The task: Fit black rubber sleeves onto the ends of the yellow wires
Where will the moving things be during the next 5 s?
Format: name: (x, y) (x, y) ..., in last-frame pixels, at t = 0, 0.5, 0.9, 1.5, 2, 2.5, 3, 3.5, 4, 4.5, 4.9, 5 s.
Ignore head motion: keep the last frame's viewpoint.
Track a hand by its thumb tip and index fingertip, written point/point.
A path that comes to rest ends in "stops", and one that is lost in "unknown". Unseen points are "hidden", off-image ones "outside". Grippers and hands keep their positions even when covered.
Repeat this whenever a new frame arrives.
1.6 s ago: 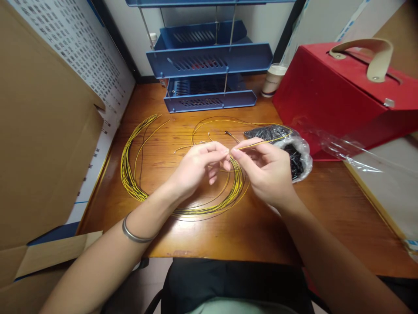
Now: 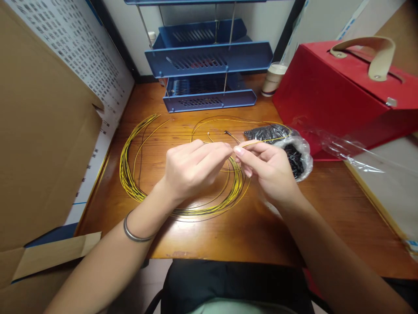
left hand: (225, 158)/(231, 155) (225, 157)/(228, 153) (223, 155)/(230, 155) (223, 156)/(230, 154) (232, 151)/(226, 157) (230, 157)/(223, 161) (232, 148)/(230, 159) (225, 155)/(227, 151) (225, 157)/(228, 155) (233, 154)/(230, 159) (231, 157)/(229, 159) (234, 153)/(231, 160)

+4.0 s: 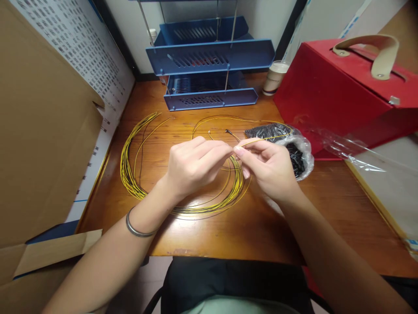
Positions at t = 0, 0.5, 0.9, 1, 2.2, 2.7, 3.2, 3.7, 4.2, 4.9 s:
left hand: (225, 155)/(229, 153) (234, 152)/(231, 157) (233, 155)/(230, 157) (235, 151)/(232, 158) (233, 152)/(229, 158) (233, 152)/(228, 159) (228, 144)/(227, 164) (231, 156)/(234, 149) (229, 153)/(230, 154) (230, 151)/(227, 158)
right hand: (227, 153)/(234, 153) (233, 151)/(233, 153) (234, 154)/(232, 156) (235, 152)/(234, 156) (233, 150)/(233, 151) (235, 150)/(232, 155) (235, 147)/(234, 150) (231, 150)/(234, 152) (236, 147)/(236, 149) (238, 145)/(242, 146)

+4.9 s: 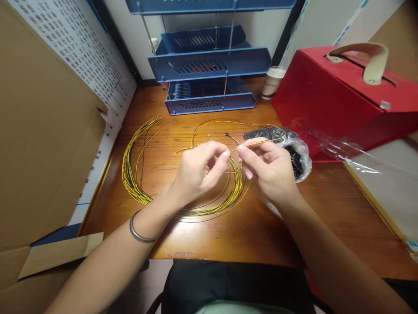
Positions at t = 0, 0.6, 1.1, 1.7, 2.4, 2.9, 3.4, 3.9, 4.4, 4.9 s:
left hand: (229, 155)/(227, 161) (228, 153)/(226, 167) (222, 149)/(228, 145) (230, 157)/(229, 161) (220, 145)/(220, 153) (229, 157)/(231, 156) (230, 157)/(230, 160) (229, 155)/(228, 161) (229, 151)/(228, 161) (231, 154)/(229, 157)

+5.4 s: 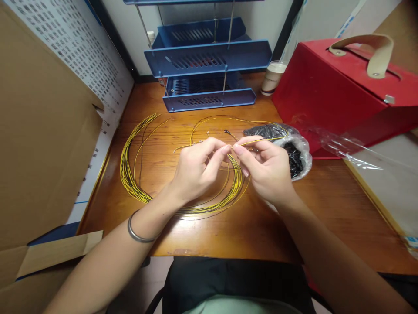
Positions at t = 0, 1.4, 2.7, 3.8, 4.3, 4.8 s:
single yellow wire: (259, 140) (259, 140) (260, 140) hidden (265, 139) (270, 134)

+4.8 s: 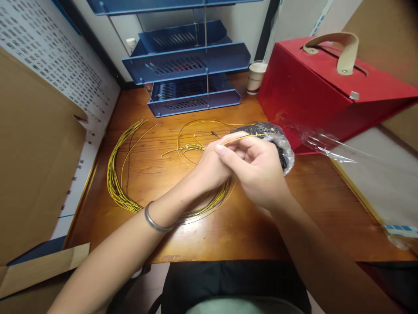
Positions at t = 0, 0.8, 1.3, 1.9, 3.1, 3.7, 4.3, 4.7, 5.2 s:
black rubber sleeve: hidden hidden (205, 147) (204, 146) (212, 148) stops
left hand: (244, 153)/(249, 142) (215, 143)/(214, 149) (215, 150)/(211, 147) (206, 152)/(205, 143) (211, 153)/(212, 150) (213, 154)/(212, 150) stops
right hand: (214, 148)/(216, 148) (222, 137)/(228, 139) (222, 139)/(226, 141) (218, 145)/(222, 148) (219, 148)/(222, 149) (218, 149)/(220, 151) (219, 148)/(218, 150) (219, 147)/(222, 150) (218, 146)/(221, 150)

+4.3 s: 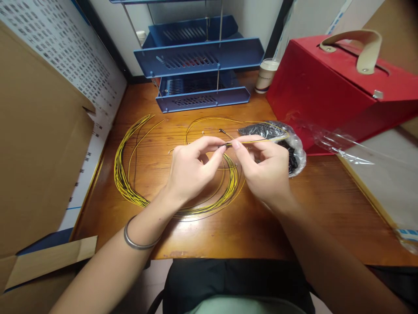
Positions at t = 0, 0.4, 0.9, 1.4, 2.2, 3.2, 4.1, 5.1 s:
single yellow wire: (257, 140) (258, 138) (258, 138) (255, 140) (256, 139) (256, 139) (249, 144) (244, 140)
black rubber sleeve: (227, 146) (225, 146) (225, 146) (224, 147) (224, 146) (225, 145) (219, 150) (220, 149)
left hand: (226, 150)/(225, 146) (228, 151)/(226, 145) (229, 150)/(225, 147) (228, 151)/(226, 147) (227, 151)/(225, 148) (228, 149)/(227, 146) (220, 143)/(218, 155) (229, 140)/(224, 151)
right hand: (233, 144)/(230, 146) (232, 143)/(235, 146) (232, 142)/(234, 146) (231, 145)/(231, 149) (228, 144)/(231, 146) (228, 143)/(230, 145) (221, 151)/(222, 152) (225, 148)/(226, 150)

